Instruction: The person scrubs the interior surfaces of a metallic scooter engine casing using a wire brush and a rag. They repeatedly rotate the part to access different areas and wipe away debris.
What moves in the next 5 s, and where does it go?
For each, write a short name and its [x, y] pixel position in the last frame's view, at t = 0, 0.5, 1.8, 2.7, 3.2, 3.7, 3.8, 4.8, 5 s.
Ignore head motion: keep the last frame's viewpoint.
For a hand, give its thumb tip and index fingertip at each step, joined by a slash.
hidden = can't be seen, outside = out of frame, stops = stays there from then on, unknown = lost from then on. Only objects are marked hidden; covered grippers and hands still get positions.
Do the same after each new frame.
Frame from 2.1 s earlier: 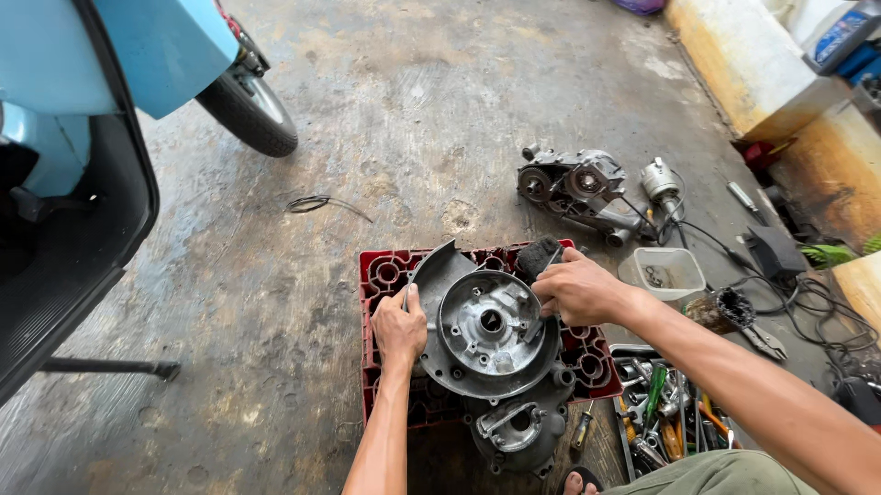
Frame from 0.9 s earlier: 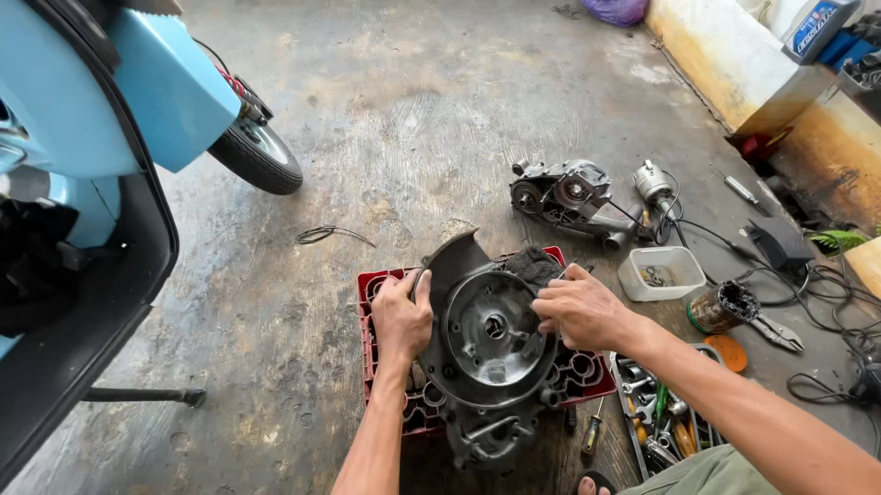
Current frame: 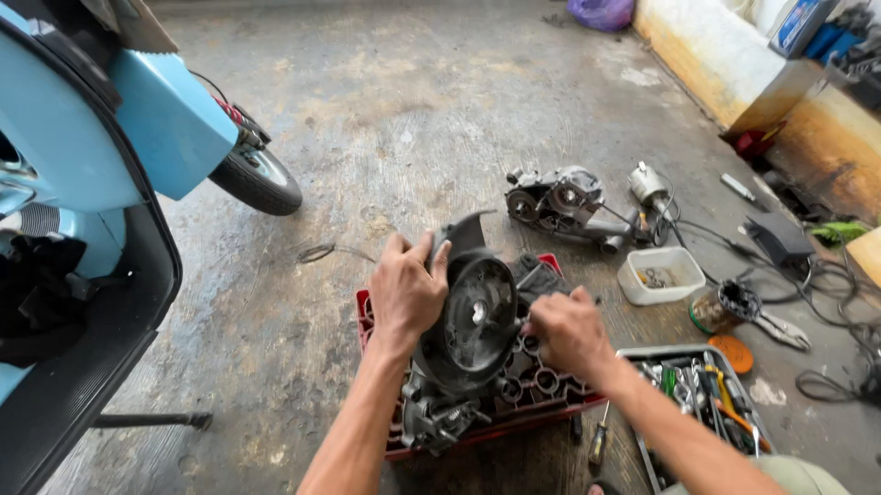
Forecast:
grey metal engine casing with round housing: [456, 337] [477, 331] [476, 334] [475, 332] stops
small wire brush: [522, 325] [554, 318] [527, 325] [506, 350] [500, 344] [510, 329] [490, 354] [504, 333] [501, 334]
left hand: [452, 251]/[438, 241] [477, 244]/[461, 233] [470, 240]/[456, 230] [463, 240]/[445, 224] [458, 241]/[439, 227] [456, 238]/[439, 226] [455, 238]/[438, 226] [449, 243]/[437, 232] [444, 243]/[432, 232]
right hand: [520, 338]/[535, 342] [569, 337]/[568, 330] [533, 342]/[524, 336] [511, 350]/[504, 348] [496, 359]/[489, 357] [503, 347]/[497, 344] [500, 353]/[492, 352] [524, 339]/[525, 351] [523, 340]/[520, 352]

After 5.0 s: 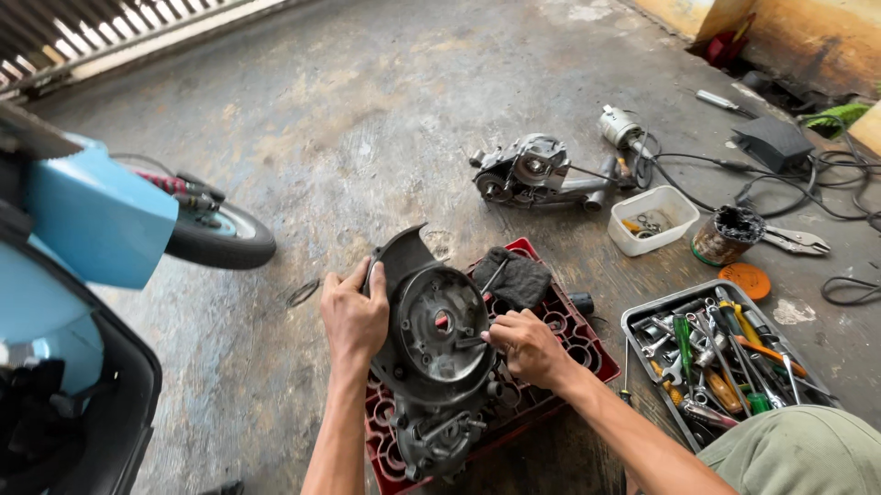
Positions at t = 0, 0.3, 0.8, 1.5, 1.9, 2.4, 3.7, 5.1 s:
small wire brush: [474, 341] [466, 350] [475, 344] [457, 337] [454, 333] [462, 368] [461, 376] [491, 351]
left hand: [379, 272]/[368, 262] [377, 269]/[367, 259] [381, 267]/[370, 258] [388, 267]/[371, 256] [394, 267]/[376, 254] [394, 268]/[378, 254] [395, 266]/[378, 253] [404, 270]/[391, 258]
right hand: [497, 341]/[496, 355] [490, 346]/[495, 361] [497, 338]/[498, 354] [481, 338]/[470, 346] [491, 339]/[474, 350] [488, 348]/[465, 345] [491, 366]/[472, 365] [512, 346]/[511, 351]

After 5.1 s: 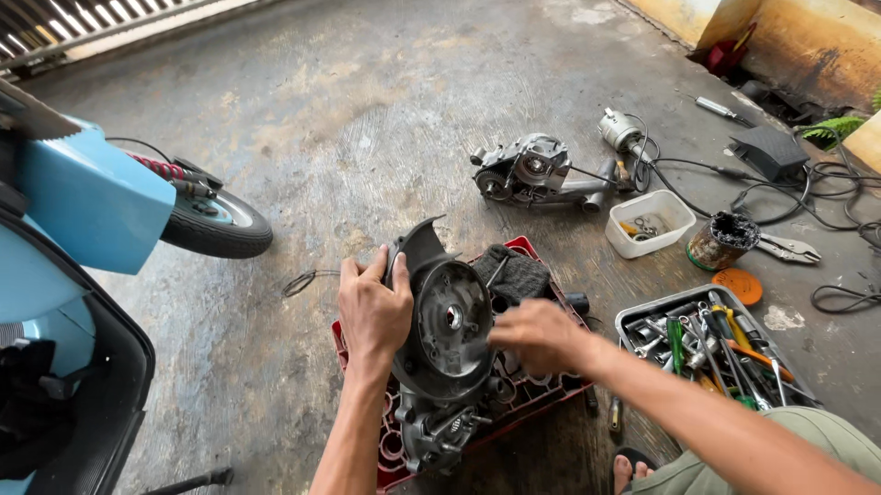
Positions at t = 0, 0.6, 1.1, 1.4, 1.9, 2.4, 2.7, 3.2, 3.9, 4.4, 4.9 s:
small wire brush: [485, 345] [484, 343] [494, 314] [486, 324] [484, 310] [478, 298] [474, 310] [473, 291] [470, 309] [466, 300] [463, 292]
left hand: [401, 262]/[388, 250] [411, 258]/[395, 247] [410, 262]/[395, 251] [410, 261]/[396, 250] [401, 262]/[387, 251] [391, 263]/[379, 252] [392, 263]/[380, 252] [387, 263]/[376, 253] [372, 263]/[364, 255] stops
right hand: [506, 341]/[505, 346] [511, 330]/[503, 336] [528, 313]/[521, 315] [520, 319]/[513, 321] [508, 307]/[510, 310] [497, 297]/[503, 299] [496, 293]/[502, 297] [494, 290]/[498, 293] [479, 323]/[481, 324] [463, 322]/[466, 324] [460, 310]/[460, 311]

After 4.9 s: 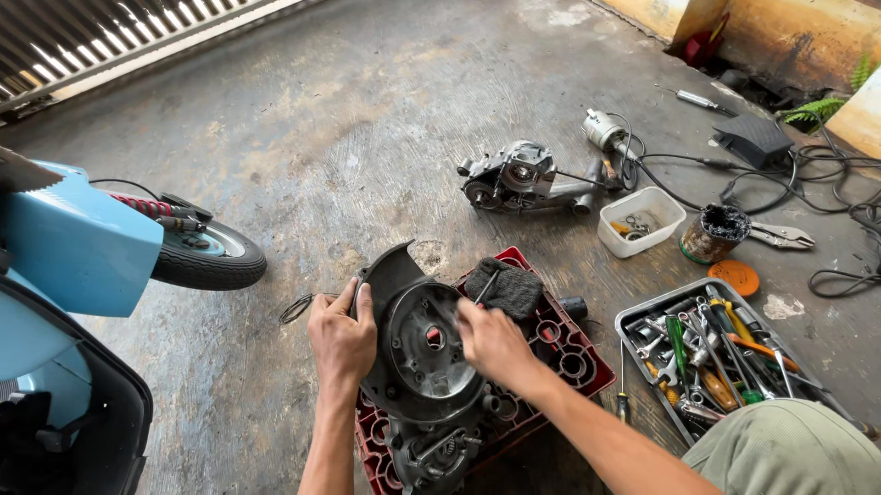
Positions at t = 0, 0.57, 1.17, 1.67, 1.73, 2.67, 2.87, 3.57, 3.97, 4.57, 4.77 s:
small wire brush: [456, 312] [458, 295] [443, 294] [444, 296] [439, 300] [423, 305] [433, 297] [415, 303] [412, 311] [404, 306] [405, 308]
left hand: [366, 289]/[355, 279] [367, 291]/[358, 281] [363, 294]/[354, 285] [361, 294]/[353, 284] [360, 294]/[354, 284] [368, 306]/[366, 323] [373, 303]/[371, 319] [381, 310]/[367, 311] stops
right hand: [454, 331]/[454, 332] [471, 306]/[467, 307] [454, 303]/[458, 308] [454, 299]/[458, 305] [452, 298]/[454, 304] [438, 291]/[430, 302] [446, 297]/[442, 297] [430, 292]/[420, 298] [431, 308]/[436, 313] [410, 292]/[417, 298] [413, 293]/[419, 298]

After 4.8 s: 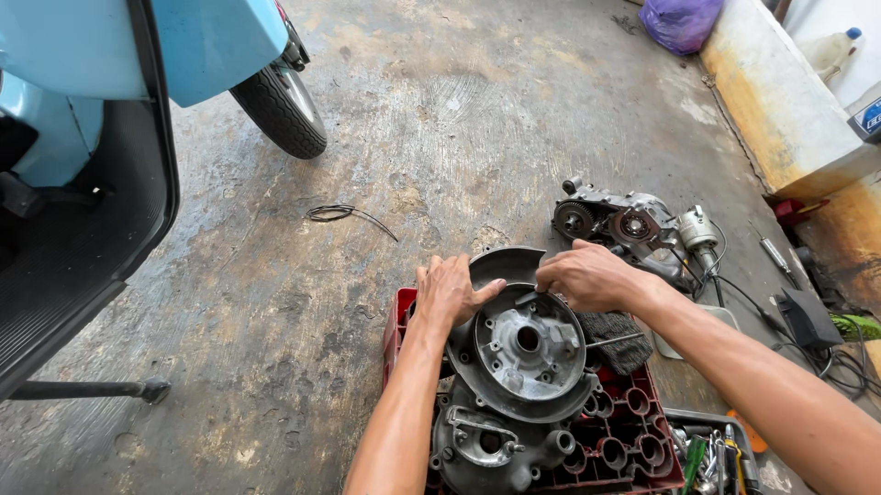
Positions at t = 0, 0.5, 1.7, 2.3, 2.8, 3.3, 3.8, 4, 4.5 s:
small wire brush: [529, 297] [529, 298] [525, 296] [533, 291] [525, 307] [532, 312] [539, 321] [529, 312] [521, 299]
right hand: [552, 288]/[552, 296] [555, 280]/[546, 299] [549, 284]/[545, 293] [568, 286]/[553, 298] [559, 326]/[545, 324] [560, 325]/[549, 325] [569, 331]/[553, 333] [569, 327]/[545, 329] [545, 306]/[531, 315]

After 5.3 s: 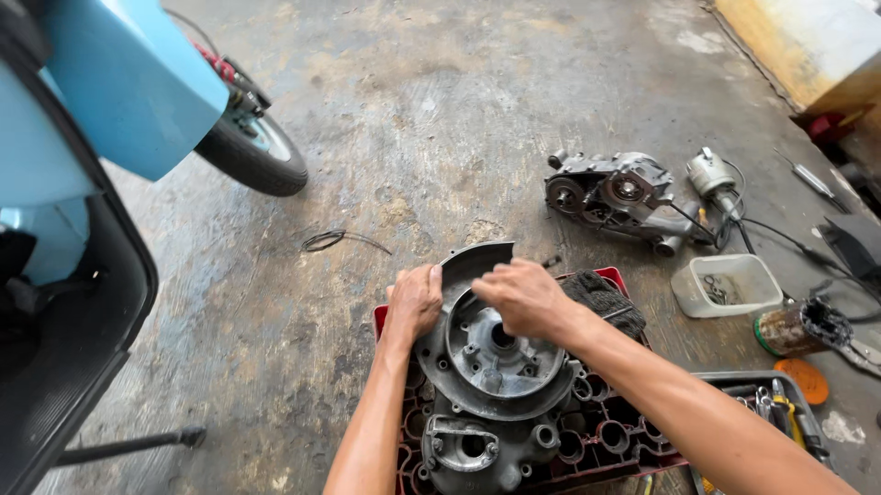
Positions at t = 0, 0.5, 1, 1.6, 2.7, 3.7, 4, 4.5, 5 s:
small wire brush: [548, 263] [555, 247] [557, 261] [561, 263] [508, 291] [555, 304] [561, 321] [559, 315] [572, 344]
right hand: [505, 290]/[492, 293] [499, 292]/[493, 293] [498, 295]/[500, 298] [509, 293]/[508, 297] [532, 283]/[501, 295] [584, 325]/[574, 318] [586, 329]/[570, 318] [582, 321]/[575, 330] [587, 353]/[577, 332]

